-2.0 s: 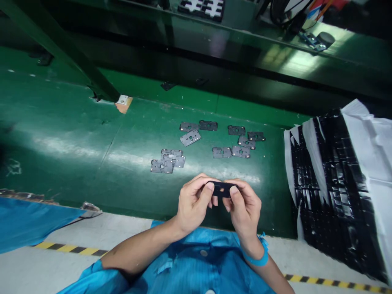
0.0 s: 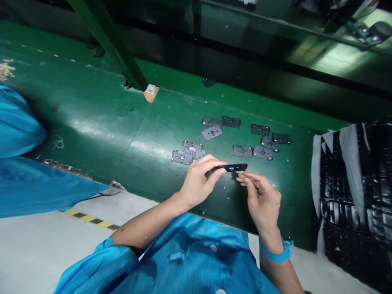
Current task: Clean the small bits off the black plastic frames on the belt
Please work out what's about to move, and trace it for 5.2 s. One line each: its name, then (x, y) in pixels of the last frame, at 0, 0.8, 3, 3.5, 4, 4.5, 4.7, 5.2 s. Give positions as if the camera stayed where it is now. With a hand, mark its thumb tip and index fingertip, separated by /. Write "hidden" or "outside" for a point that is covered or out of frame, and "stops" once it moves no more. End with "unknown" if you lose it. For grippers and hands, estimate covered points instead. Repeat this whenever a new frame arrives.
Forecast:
black plastic frame: (232, 168) (185, 159) hidden (188, 164) stops
black plastic frame: (243, 151) (240, 150) (299, 168) (318, 176) (295, 188) (280, 189) (259, 189) (286, 206)
black plastic frame: hidden hidden hidden (254, 142) (218, 107) (191, 115) stops
left hand: (224, 170)/(229, 167) (179, 163)/(181, 152) unknown
right hand: (246, 178)/(242, 175) (241, 156)/(238, 150) (284, 170)/(276, 168) (292, 175)/(284, 175) (275, 186)/(273, 180) (261, 185)/(257, 176) (244, 188)/(241, 181) (264, 190)/(257, 190)

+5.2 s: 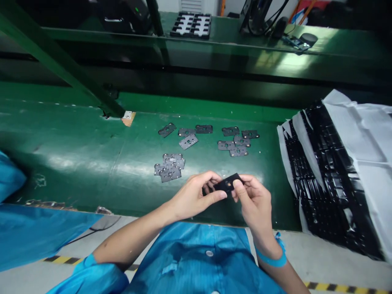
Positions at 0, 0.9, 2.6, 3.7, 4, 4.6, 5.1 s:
black plastic frame: (228, 184) (225, 173) hidden (61, 120) stops
black plastic frame: (226, 145) (226, 145) (226, 145) (228, 168) (230, 176) (228, 178) (226, 174)
left hand: (228, 192)/(223, 190) (228, 177)/(217, 184) unknown
right hand: (233, 180)/(230, 182) (229, 184)/(230, 185) (239, 153)/(237, 146) (238, 167)/(233, 167) (239, 171)/(231, 173) (238, 174)/(230, 176) (232, 177)/(227, 173)

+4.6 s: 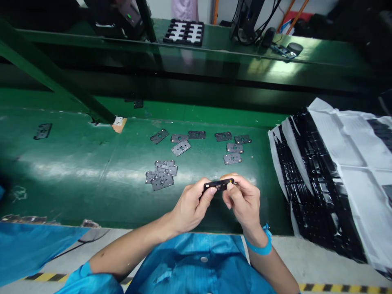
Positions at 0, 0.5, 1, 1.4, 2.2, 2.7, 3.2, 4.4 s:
black plastic frame: (219, 185) (216, 182) (213, 185) (217, 181) (220, 177) (215, 175) (216, 177) (215, 190)
left hand: (214, 189)/(210, 199) (207, 183)/(206, 194) (202, 178)/(200, 192) (206, 184)/(207, 191) (212, 172)/(210, 180) (209, 173)/(207, 179) (208, 176)/(208, 181) (205, 187)/(210, 194)
right hand: (228, 181)/(221, 184) (222, 185)/(217, 180) (218, 190)/(211, 184) (223, 185)/(218, 182) (223, 186)/(224, 182) (218, 184)/(218, 182) (226, 181)/(224, 174) (225, 186)/(225, 191)

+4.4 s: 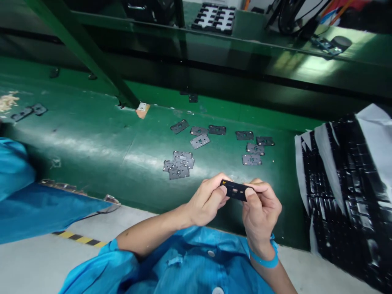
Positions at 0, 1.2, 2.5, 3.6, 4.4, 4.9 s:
black plastic frame: (236, 190) (228, 190) (225, 189) (224, 190) (221, 189) (205, 190)
left hand: (228, 186)/(230, 193) (216, 178)/(214, 193) (216, 181)/(210, 197) (214, 184)/(209, 200) (211, 179)/(204, 197) (198, 189)/(199, 190)
right hand: (247, 188)/(247, 193) (236, 190)/(232, 186) (232, 203)/(235, 183) (231, 198)/(228, 206) (227, 203)/(226, 205) (212, 191)/(215, 205)

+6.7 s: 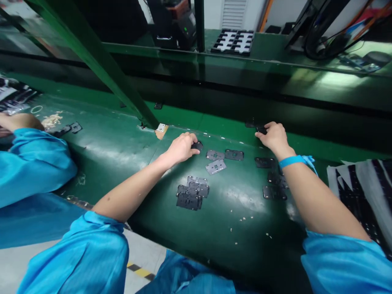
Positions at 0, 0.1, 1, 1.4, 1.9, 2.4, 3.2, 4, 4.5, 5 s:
black plastic frame: (197, 146) (197, 146) (241, 191) stops
black plastic frame: (251, 158) (253, 162) (283, 242) (271, 254) (273, 249) (275, 256) (273, 250) (271, 257) (273, 252) (269, 251)
left hand: (197, 152)/(196, 144) (197, 152)/(196, 144) (271, 244)/(258, 217) (259, 238)/(245, 235) (262, 237)/(253, 237) (258, 241)/(246, 248) (256, 239)/(244, 242) (247, 221)/(241, 234) (248, 224)/(244, 235) (244, 218)/(240, 231)

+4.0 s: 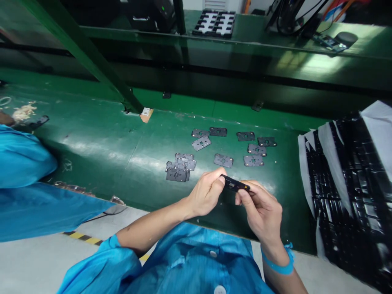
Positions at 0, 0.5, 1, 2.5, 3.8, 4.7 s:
black plastic frame: (235, 185) (237, 183) (234, 183) (246, 185) (234, 186) (224, 188)
left hand: (224, 175)/(221, 188) (226, 178)/(223, 188) (223, 175)/(220, 186) (242, 187)/(232, 202) (226, 180)/(227, 189) (214, 180)/(215, 192)
right hand: (241, 191)/(235, 187) (243, 189)/(237, 188) (239, 191)/(234, 187) (256, 185)/(247, 182) (243, 184)/(236, 186) (231, 186)/(226, 183)

